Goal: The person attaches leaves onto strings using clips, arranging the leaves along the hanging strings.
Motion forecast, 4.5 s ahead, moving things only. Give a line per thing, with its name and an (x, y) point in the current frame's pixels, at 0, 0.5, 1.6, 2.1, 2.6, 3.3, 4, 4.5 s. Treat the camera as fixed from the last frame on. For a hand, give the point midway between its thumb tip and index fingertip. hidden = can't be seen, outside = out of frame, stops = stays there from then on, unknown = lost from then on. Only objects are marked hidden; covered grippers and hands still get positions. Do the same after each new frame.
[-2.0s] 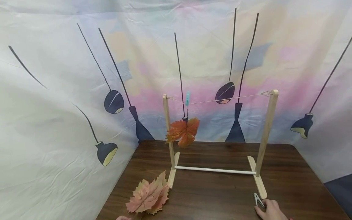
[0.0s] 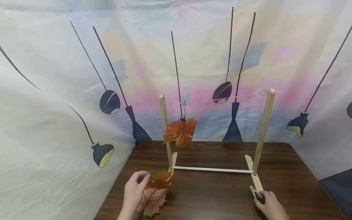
orange maple leaf: (161, 180) (168, 178) (180, 175) (184, 173) (187, 165) (191, 160) (196, 153) (199, 150)
gray clothespin: (255, 193) (251, 181) (241, 159) (245, 155) (243, 146) (239, 134) (235, 123) (232, 114)
left hand: (144, 176) (152, 170) (169, 157) (173, 154) (178, 148) (182, 142) (188, 134) (191, 131)
right hand: (253, 198) (250, 184) (240, 161) (241, 153) (240, 144) (236, 130) (232, 117) (227, 109)

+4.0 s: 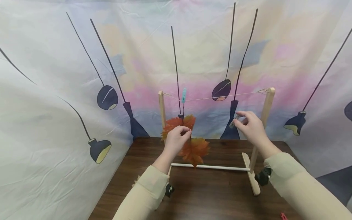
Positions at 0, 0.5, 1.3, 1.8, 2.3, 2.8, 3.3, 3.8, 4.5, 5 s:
orange maple leaf: (194, 150) (197, 148) (201, 141) (203, 138) (206, 135) (205, 132) (205, 130) (205, 131) (204, 128) (202, 127)
gray clothespin: (234, 122) (231, 112) (222, 98) (218, 95) (212, 92) (211, 92) (209, 92) (207, 95) (205, 99) (205, 99)
left hand: (186, 132) (190, 129) (194, 118) (197, 115) (201, 111) (201, 107) stops
right hand: (231, 115) (226, 107) (218, 92) (215, 88) (209, 85) (208, 84) (205, 84) (202, 87) (200, 91) (200, 91)

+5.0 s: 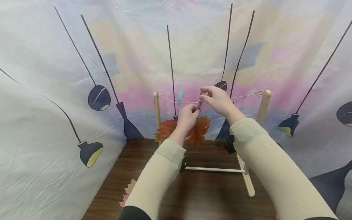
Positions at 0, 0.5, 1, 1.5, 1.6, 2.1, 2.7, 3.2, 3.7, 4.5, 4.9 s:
left hand: (196, 109) (195, 112) (190, 111) (190, 112) (189, 114) (191, 121) (190, 126) (188, 131) (184, 135) (180, 151) (177, 157)
right hand: (196, 93) (198, 92) (205, 90) (209, 96) (210, 99) (214, 110) (215, 119) (216, 128) (217, 133) (217, 152) (219, 160)

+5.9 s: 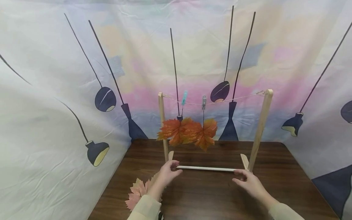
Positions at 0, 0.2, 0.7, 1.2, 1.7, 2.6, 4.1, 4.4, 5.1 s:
orange maple leaf: (138, 193) (138, 193) (138, 193) (138, 193) (138, 193) (138, 193) (138, 193) (151, 192) (153, 195)
left hand: (176, 168) (174, 171) (171, 177) (167, 181) (162, 184) (151, 192) (145, 203) (144, 204) (142, 208)
right hand: (229, 176) (230, 180) (235, 184) (239, 188) (242, 190) (252, 194) (256, 207) stops

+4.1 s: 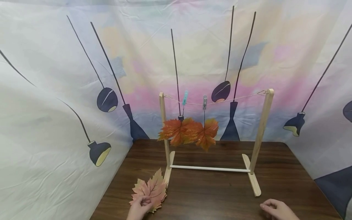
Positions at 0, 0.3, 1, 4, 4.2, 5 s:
orange maple leaf: (151, 191) (151, 191) (152, 192) (154, 184) (155, 183) (156, 173)
teal clothespin: hidden hidden hidden hidden (260, 212) (266, 189)
left hand: (147, 203) (145, 203) (144, 208) (153, 193) (149, 187) (143, 166)

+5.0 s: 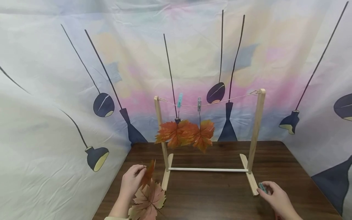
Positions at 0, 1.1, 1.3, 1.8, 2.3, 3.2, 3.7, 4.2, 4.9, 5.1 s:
orange maple leaf: (149, 175) (162, 185) (167, 183) (177, 180) (186, 175) (195, 168) (198, 166) (200, 160) (207, 152) (209, 151)
teal clothespin: (263, 188) (262, 166) (260, 163) (258, 159) (258, 153) (254, 143) (251, 139) (252, 133) (248, 124) (248, 122)
left hand: (140, 169) (158, 166) (161, 165) (169, 166) (177, 162) (187, 154) (191, 152) (194, 146) (204, 138) (207, 136)
right hand: (256, 188) (255, 166) (254, 163) (253, 158) (252, 151) (250, 142) (248, 137) (249, 130) (244, 120) (244, 118)

